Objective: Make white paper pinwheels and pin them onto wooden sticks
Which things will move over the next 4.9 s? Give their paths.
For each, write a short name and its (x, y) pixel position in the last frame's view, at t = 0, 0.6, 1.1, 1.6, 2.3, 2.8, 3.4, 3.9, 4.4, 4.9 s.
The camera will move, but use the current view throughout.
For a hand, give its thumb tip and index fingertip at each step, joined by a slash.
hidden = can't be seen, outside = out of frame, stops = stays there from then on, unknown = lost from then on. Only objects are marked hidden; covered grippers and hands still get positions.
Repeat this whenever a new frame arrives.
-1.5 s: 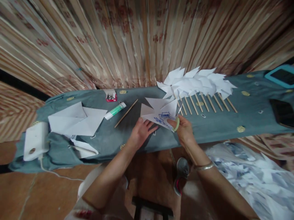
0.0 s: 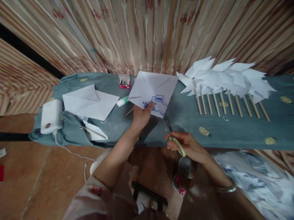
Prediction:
white paper square with blue print: (153, 94) (159, 97) (159, 98) (159, 98) (163, 102) (164, 102) (165, 102) (166, 103) stops
left hand: (153, 103)/(150, 95) (158, 107)/(156, 103) (159, 107)/(157, 103) (159, 108)/(156, 105) (162, 110)/(159, 107) (163, 111)/(160, 107) (164, 112)/(161, 108) (165, 113)/(162, 109) (166, 114)/(162, 109) (166, 115)/(163, 110)
right hand: (166, 143)/(166, 143) (168, 138)/(169, 143) (168, 138)/(168, 143) (166, 141)/(168, 141) (167, 140)/(168, 139) (167, 139)/(167, 137) (167, 138)/(167, 135) (167, 138)/(167, 133) (166, 137)/(167, 133) (166, 138)/(168, 135)

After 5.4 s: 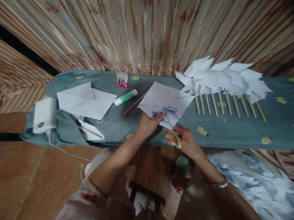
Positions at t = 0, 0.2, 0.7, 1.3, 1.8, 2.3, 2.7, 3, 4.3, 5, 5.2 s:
white paper square with blue print: (165, 104) (165, 104) (165, 105) (158, 104) (163, 114) stops
green-handled scissors: (172, 130) (171, 130) (170, 131) (191, 130) (203, 122) (205, 122) (203, 120) (203, 119) (204, 127) stops
left hand: (164, 114)/(161, 110) (163, 114)/(160, 110) (163, 114)/(160, 110) (159, 113)/(155, 108) (164, 122)/(161, 118) (158, 124)/(163, 116) (163, 129)/(164, 119) (163, 129)/(165, 119) stops
right hand: (163, 137)/(165, 135) (162, 138)/(166, 134) (162, 139)/(166, 135) (185, 135)/(190, 130) (206, 131)/(209, 125) (205, 127)/(211, 123) (205, 125)/(210, 120) (204, 125)/(209, 120) (173, 113)/(179, 104) (184, 113)/(188, 104) (187, 113)/(191, 104)

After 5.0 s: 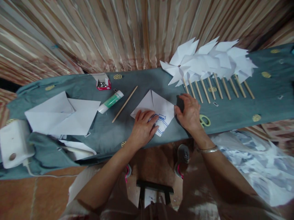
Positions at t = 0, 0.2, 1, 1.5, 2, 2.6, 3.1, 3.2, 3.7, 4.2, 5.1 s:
green and white glue stick: (113, 101) (113, 101) (113, 101) (114, 100) (155, 115) (172, 109) (176, 105) (179, 104) (172, 102) (167, 101) (161, 102)
white glue stick cap: (102, 109) (102, 109) (102, 109) (120, 118) (143, 131) (134, 125) (121, 119) stops
left hand: (158, 126)/(159, 118) (158, 126)/(159, 118) (138, 114)/(139, 105) (109, 108)/(108, 99) (151, 120)/(154, 120) (141, 128)/(137, 122) (121, 125)/(126, 111) (123, 125)/(127, 111) (160, 137)/(161, 123) stops
right hand: (176, 107)/(178, 97) (179, 107)/(182, 96) (161, 116)/(156, 110) (160, 116)/(156, 111) (154, 121)/(148, 117) (173, 105)/(168, 109) (174, 105)/(172, 106) (175, 105)/(174, 106) (160, 110)/(164, 106) (157, 110)/(162, 106) (152, 112)/(157, 106)

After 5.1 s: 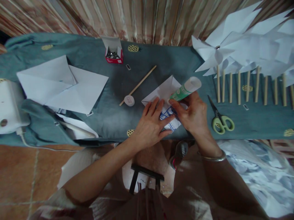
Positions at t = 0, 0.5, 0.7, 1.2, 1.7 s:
green and white glue stick: (185, 90) (180, 94) (180, 95) (183, 99) (188, 100)
right hand: (170, 100)/(177, 95) (168, 104)/(174, 98) (169, 105)/(173, 99) (172, 108)/(173, 101) (174, 109)/(177, 102)

